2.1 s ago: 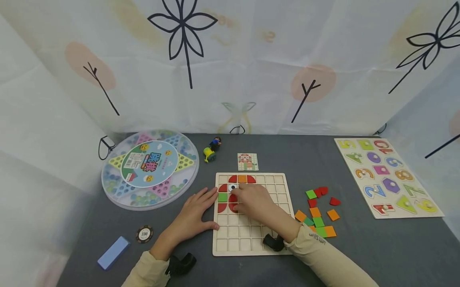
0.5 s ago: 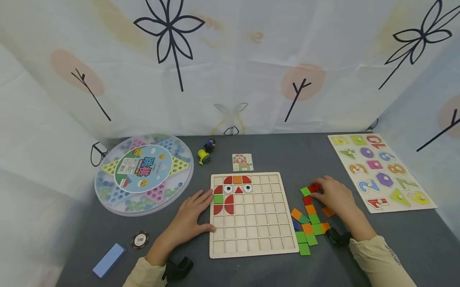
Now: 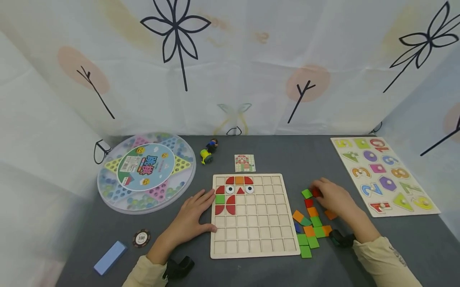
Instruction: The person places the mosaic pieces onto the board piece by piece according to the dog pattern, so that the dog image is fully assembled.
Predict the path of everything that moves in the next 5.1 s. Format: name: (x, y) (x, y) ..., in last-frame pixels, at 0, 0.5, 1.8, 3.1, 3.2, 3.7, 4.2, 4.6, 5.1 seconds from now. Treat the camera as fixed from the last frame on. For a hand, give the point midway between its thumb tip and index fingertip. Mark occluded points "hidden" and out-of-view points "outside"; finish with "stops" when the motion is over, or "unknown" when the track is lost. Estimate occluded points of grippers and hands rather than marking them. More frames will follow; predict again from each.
red quarter-circle tile: (315, 192) (302, 187) (250, 198) stops
red quarter-circle tile: hidden hidden hidden (319, 191) (318, 191) (310, 189) (252, 207) stops
right hand: (310, 195) (296, 191) (294, 191) (318, 192) (316, 191) (300, 193) (246, 208) (245, 211) (253, 204)

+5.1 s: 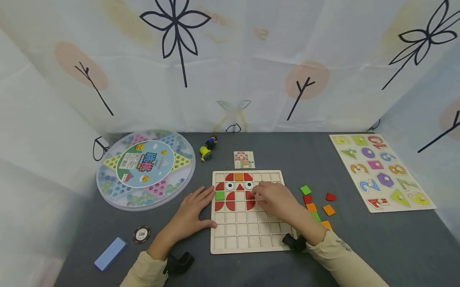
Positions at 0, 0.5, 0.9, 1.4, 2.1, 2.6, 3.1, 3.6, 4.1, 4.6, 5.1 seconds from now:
orange square tile: (297, 211) (297, 211) (297, 211) (297, 211) (298, 210) (244, 205) stops
right hand: (253, 200) (305, 190) (304, 191) (298, 198) (295, 212) (244, 206) (239, 207) (252, 202) (302, 220) (313, 218) (314, 216)

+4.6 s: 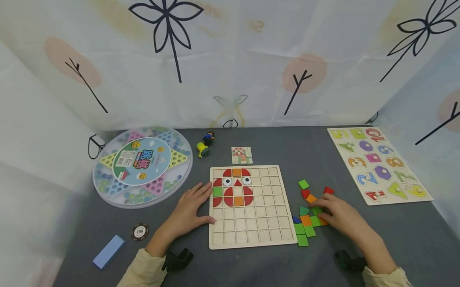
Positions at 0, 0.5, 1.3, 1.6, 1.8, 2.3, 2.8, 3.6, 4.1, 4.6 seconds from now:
green square tile: (316, 210) (316, 206) (241, 212) stops
green square tile: (303, 184) (303, 184) (303, 184) (303, 184) (303, 184) (304, 184) (279, 192) (240, 224) stops
right hand: (310, 213) (311, 210) (237, 214) (234, 215) (246, 205) (299, 182) (273, 195) (235, 228) (286, 211) (303, 216)

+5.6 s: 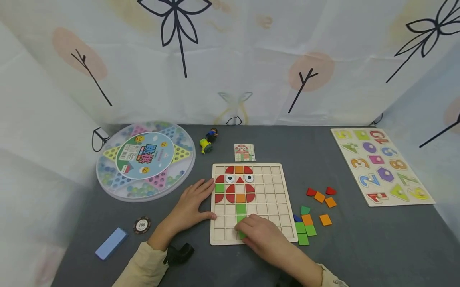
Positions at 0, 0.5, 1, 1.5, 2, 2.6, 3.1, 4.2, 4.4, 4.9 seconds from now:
orange square tile: (307, 220) (307, 220) (307, 220) (308, 216) (310, 211) (252, 209) stops
orange square tile: (320, 197) (320, 197) (320, 197) (320, 197) (320, 197) (320, 197) hidden (273, 211) (255, 220) (253, 220)
right hand: (234, 238) (246, 231) (307, 217) (302, 217) (305, 215) (249, 210) (278, 198) (269, 214) (252, 223) (252, 221)

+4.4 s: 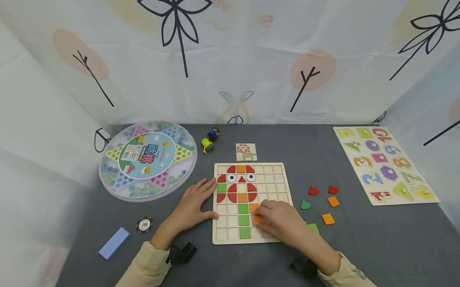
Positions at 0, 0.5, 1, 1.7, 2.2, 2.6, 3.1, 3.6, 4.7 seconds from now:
orange square tile: (328, 218) (328, 218) (328, 218) (298, 207) (265, 208) stops
orange square tile: (333, 202) (333, 202) (333, 202) (333, 202) (333, 202) (333, 202) (333, 202) (299, 204) (264, 222)
right hand: (254, 223) (254, 220) (319, 218) (293, 210) (262, 210) (275, 204) (326, 203) (293, 208) (256, 225)

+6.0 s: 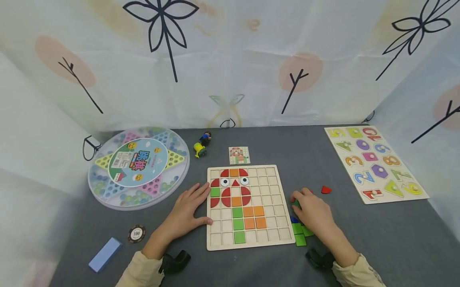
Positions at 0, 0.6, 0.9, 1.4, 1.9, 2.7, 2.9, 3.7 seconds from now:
teal quarter-circle tile: (297, 205) (268, 210) stops
green square tile: (298, 228) (298, 228) (298, 228) (298, 228) (298, 228) (301, 230) (296, 224) (272, 222)
right hand: (289, 206) (261, 212) (261, 212) (266, 214) (294, 230) (294, 233) (289, 229) (271, 225)

